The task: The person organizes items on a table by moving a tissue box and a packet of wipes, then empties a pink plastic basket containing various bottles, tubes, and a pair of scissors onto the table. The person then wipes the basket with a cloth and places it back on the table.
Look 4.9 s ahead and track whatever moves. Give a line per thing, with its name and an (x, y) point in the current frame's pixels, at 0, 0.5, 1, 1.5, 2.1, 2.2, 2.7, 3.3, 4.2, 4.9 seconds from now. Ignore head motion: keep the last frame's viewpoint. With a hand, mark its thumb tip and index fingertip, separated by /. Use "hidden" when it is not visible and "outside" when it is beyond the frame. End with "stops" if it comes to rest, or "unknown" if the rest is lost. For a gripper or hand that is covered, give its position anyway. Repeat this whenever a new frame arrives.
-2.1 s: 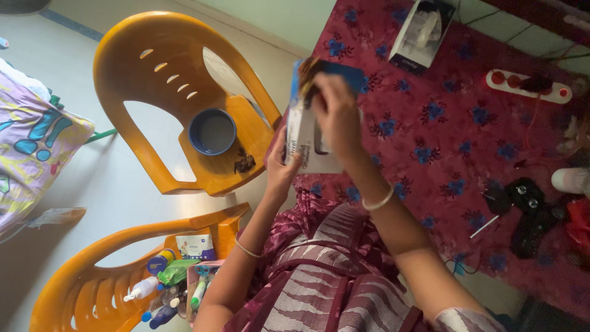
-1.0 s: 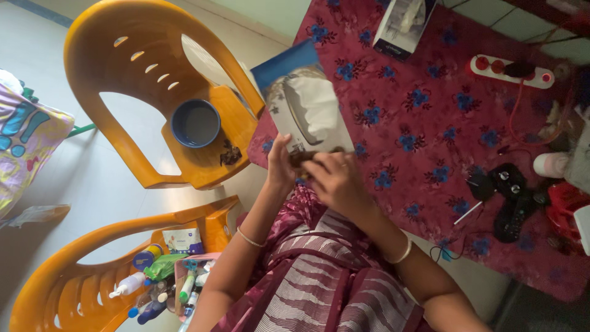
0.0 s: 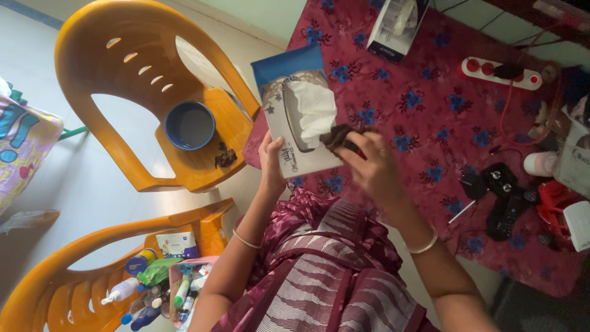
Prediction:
blue and white tissue box: (299, 111) (321, 130) (336, 137) (331, 122) (360, 122) (363, 121) (369, 116) (376, 105) (392, 77) (419, 14)
dark brown cloth: (339, 139) (358, 71) (316, 82) (394, 95) (406, 177) (411, 182) (393, 180) (382, 157) (399, 125) (416, 53)
left hand: (280, 140)/(287, 127) (295, 147)/(304, 140) (314, 149)/(314, 139) (304, 144)/(309, 132) (319, 141)/(325, 129) (322, 143)/(330, 131) (332, 136)/(337, 130) (324, 130)/(327, 126) (314, 141)/(327, 141) (304, 154)/(312, 152)
right hand: (347, 157)/(338, 148) (370, 85)/(354, 76) (326, 97)/(312, 88) (375, 113)/(369, 92) (379, 167)/(367, 164) (380, 167)/(371, 162) (368, 168)/(359, 165) (372, 149)/(365, 151) (392, 117)/(385, 120) (423, 45)/(409, 57)

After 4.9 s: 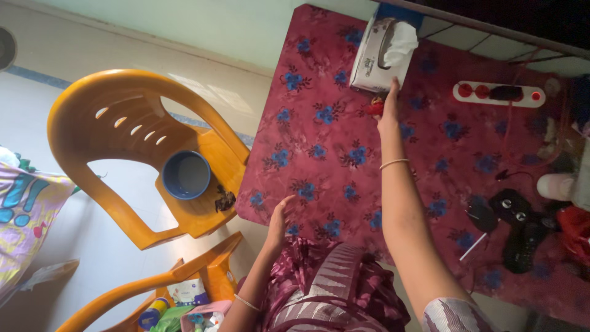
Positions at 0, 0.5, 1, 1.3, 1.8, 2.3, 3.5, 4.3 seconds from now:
blue and white tissue box: (385, 52) (384, 49) (359, 102) stops
dark brown cloth: (377, 105) (376, 125) (224, 258) outside (251, 277) outside outside (268, 211)
white and purple wipes packet: (187, 292) (187, 292) (187, 292) (187, 292) (187, 292) (187, 292) (201, 310) (208, 260)
left hand: (282, 203)/(293, 196) (283, 204)/(295, 197) (273, 211)/(265, 196) (235, 248)/(228, 237) (234, 319)/(232, 312) (226, 321)/(224, 315) (231, 315)/(227, 318) (215, 274)/(204, 253)
right hand: (396, 77)/(385, 87) (397, 89)/(386, 94) (280, 199)/(274, 196) (245, 227)/(242, 225) (309, 206)/(310, 202) (220, 290)/(216, 284) (216, 298)/(220, 292) (295, 190)/(295, 177)

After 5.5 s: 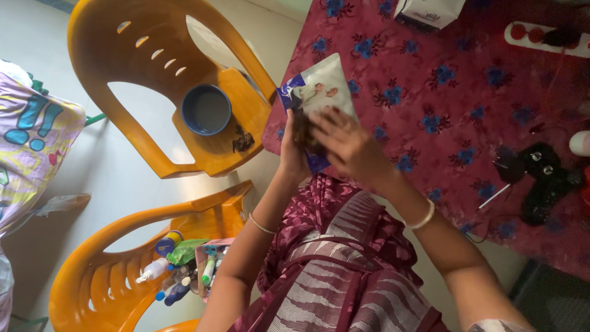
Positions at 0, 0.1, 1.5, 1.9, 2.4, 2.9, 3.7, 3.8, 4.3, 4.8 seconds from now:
dark brown cloth: (309, 134) (313, 159) (401, 115) (391, 154) (385, 183) (411, 147) (397, 100) (394, 101) (402, 90) (437, 75)
white and purple wipes packet: (319, 100) (321, 105) (338, 131) (343, 140) (346, 131) (389, 115) (400, 60) (398, 59) (405, 55) (429, 41)
left hand: (287, 114)/(313, 105) (285, 113)/(318, 106) (312, 125)/(335, 123) (328, 133)/(327, 116) (334, 125)/(337, 113) (351, 105)/(350, 101) (322, 148)/(327, 143) (326, 144)/(332, 139) (318, 153)/(324, 148) (324, 153)/(330, 149)
right hand: (329, 146)/(315, 131) (332, 167)/(319, 155) (396, 123)/(384, 112) (393, 110)/(347, 113) (374, 158)/(357, 174) (394, 124)/(395, 134) (396, 83)/(387, 92) (390, 87)/(384, 93) (403, 71)/(396, 82) (434, 61)/(427, 72)

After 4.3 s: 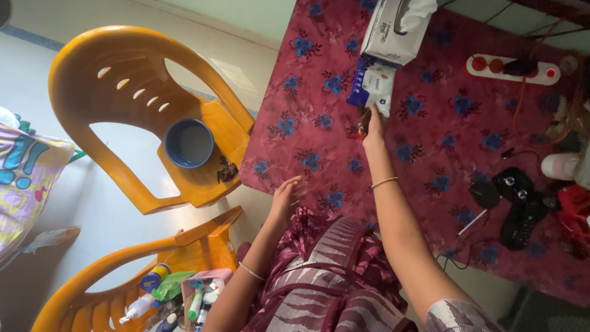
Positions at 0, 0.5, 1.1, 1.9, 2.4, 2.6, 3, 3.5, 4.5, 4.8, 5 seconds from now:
blue and white tissue box: (399, 28) (399, 28) (399, 28) (399, 28) (407, 28) (404, 32) (321, 92) (300, 112) (402, 35) (409, 36) (408, 31)
dark brown cloth: (364, 124) (378, 117) (394, 35) (418, 113) (417, 148) (416, 148) (405, 140) (394, 50) (407, 158) (429, 80) (431, 69)
white and purple wipes packet: (372, 87) (382, 79) outside (424, 62) (441, 100) (429, 105) (422, 97) (409, 16) (431, 29) (438, 33) (444, 36)
left hand: (294, 183)/(301, 178) (300, 184)/(306, 179) (292, 186)/(299, 183) (365, 88)/(353, 76) (389, 52)/(371, 55) (376, 64)/(373, 69) (289, 132)/(295, 130) (280, 152)/(283, 149) (369, 69)/(361, 69) (375, 64)/(367, 69) (373, 61)/(368, 68)
right hand: (373, 101)/(368, 111) (391, 96)/(387, 106) (415, 12)/(404, 26) (432, 96)/(423, 102) (416, 143)/(417, 142) (413, 142)/(409, 148) (397, 136)/(396, 140) (396, 46)/(390, 51) (394, 145)/(393, 149) (409, 72)/(404, 80) (406, 63)/(405, 77)

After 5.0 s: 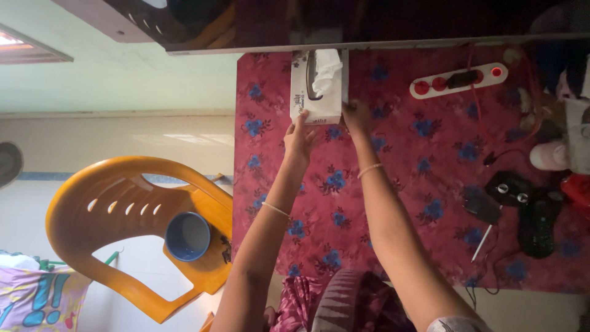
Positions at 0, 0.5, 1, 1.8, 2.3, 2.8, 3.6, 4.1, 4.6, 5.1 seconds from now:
blue and white tissue box: (317, 85) (315, 93) (323, 128) stops
dark brown cloth: (348, 111) (367, 211) (350, 216) (303, 157) (292, 241) (295, 269) (251, 261) stops
white and purple wipes packet: (345, 83) (347, 176) (313, 197) (248, 176) (272, 183) stops
left hand: (303, 115)/(306, 118) (312, 114)/(311, 117) (296, 131)/(293, 128) (274, 187)/(253, 174) (273, 303)/(259, 297) outside outside outside outside outside
right hand: (340, 101)/(345, 113) (368, 192)/(371, 198) (346, 203)/(353, 205) (302, 155)/(310, 140) (311, 226)/(303, 219) (300, 247)/(293, 233) outside outside (311, 327)/(308, 326) outside

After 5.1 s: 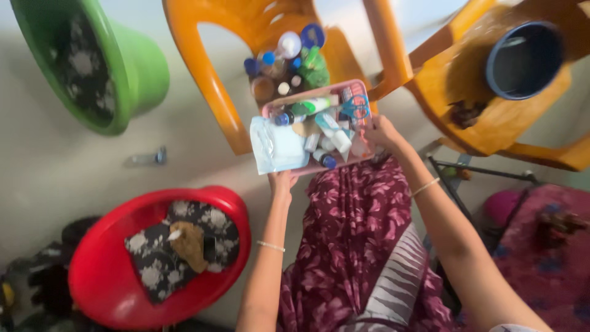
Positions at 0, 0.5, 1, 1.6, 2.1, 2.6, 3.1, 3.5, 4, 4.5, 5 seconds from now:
pink plastic basket of toiletries: (318, 129) (454, 139) (550, 203) (548, 220) (563, 227) (559, 234) outside stops
pale blue flat pouch: (277, 146) (510, 184) outside outside outside outside outside outside outside outside outside
light blue tube with white cap: (333, 133) (549, 200) outside outside outside (587, 274) outside outside (556, 298) outside outside
left hand: (290, 161)/(282, 155) (362, 149)/(362, 132) (510, 154)/(504, 145) (545, 171)/(540, 173) (564, 182)/(559, 173) (547, 187)/(540, 175) outside outside outside outside outside
right hand: (365, 132)/(359, 123) (511, 193)/(511, 169) (530, 261)/(531, 249) (509, 259)/(513, 252) (519, 261)/(520, 253) (528, 270)/(531, 267) (579, 258)/outside outside/(589, 315) (535, 279)/(548, 288) outside outside

